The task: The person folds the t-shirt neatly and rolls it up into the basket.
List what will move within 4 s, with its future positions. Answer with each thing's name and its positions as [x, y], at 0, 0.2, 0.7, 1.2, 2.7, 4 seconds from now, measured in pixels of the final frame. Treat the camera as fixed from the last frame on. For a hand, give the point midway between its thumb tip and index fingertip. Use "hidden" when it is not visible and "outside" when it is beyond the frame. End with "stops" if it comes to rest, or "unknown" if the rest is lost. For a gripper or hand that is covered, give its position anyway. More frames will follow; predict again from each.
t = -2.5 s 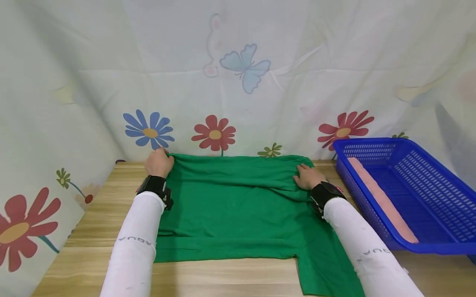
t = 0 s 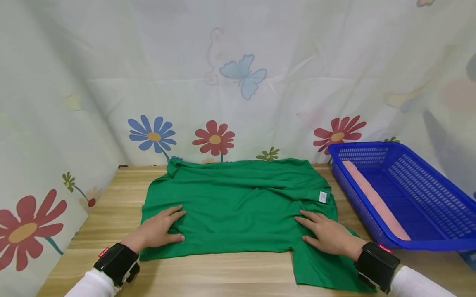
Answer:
green t-shirt: [242, 210] [242, 208] [241, 203] stops
left hand: [191, 222] [191, 219] [192, 210] [186, 216] [161, 235] [160, 227]
right hand: [301, 226] [300, 222] [297, 213] [301, 217] [346, 260] [347, 259]

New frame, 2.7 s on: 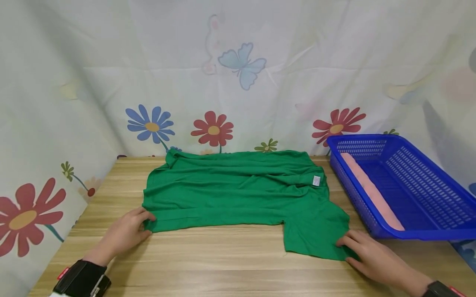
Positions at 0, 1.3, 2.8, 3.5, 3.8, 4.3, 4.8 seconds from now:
left hand: [160, 225] [159, 217] [152, 216] [140, 208] [134, 210] [126, 210] [130, 214]
right hand: [341, 250] [341, 249] [344, 240] [360, 224] [368, 224] [370, 214] [350, 190]

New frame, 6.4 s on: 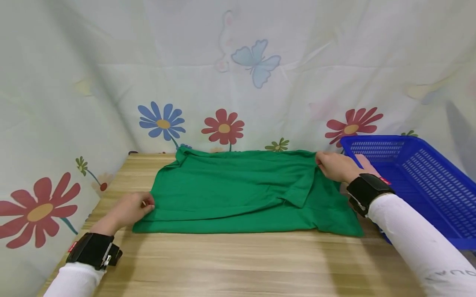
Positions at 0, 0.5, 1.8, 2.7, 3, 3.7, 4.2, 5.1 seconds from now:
left hand: [160, 205] [166, 218] [169, 215] [169, 207] [170, 201] [171, 198] [166, 196] [194, 197]
right hand: [319, 164] [314, 165] [311, 173] [292, 193] [291, 182] [274, 178] [278, 175] [305, 187]

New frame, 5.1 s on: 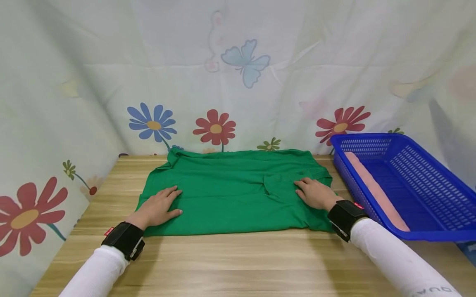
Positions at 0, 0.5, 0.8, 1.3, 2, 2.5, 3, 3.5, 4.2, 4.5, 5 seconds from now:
green t-shirt: [239, 195] [240, 196] [239, 198] [240, 202] stops
left hand: [187, 198] [186, 201] [185, 204] [187, 210] [194, 182] [193, 168] [188, 156] [184, 158] [182, 155] [179, 159] [175, 172]
right hand: [297, 185] [299, 189] [302, 192] [305, 198] [299, 177] [296, 161] [293, 156] [299, 154] [301, 151] [303, 156] [306, 168]

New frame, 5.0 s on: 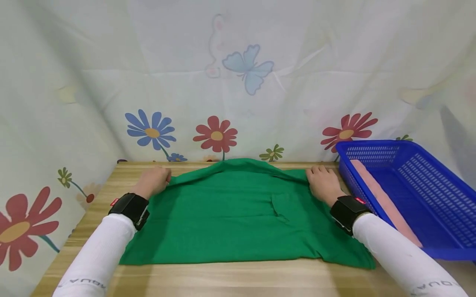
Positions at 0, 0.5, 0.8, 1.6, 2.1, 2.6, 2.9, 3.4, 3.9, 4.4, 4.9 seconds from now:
left hand: [174, 180] [173, 190] [175, 185] [177, 184] [171, 173] [167, 181] [168, 181] [169, 182] [168, 183] [169, 184] [167, 180]
right hand: [311, 176] [310, 184] [307, 176] [304, 167] [312, 152] [307, 176] [305, 191] [310, 190] [313, 179] [313, 184] [320, 172]

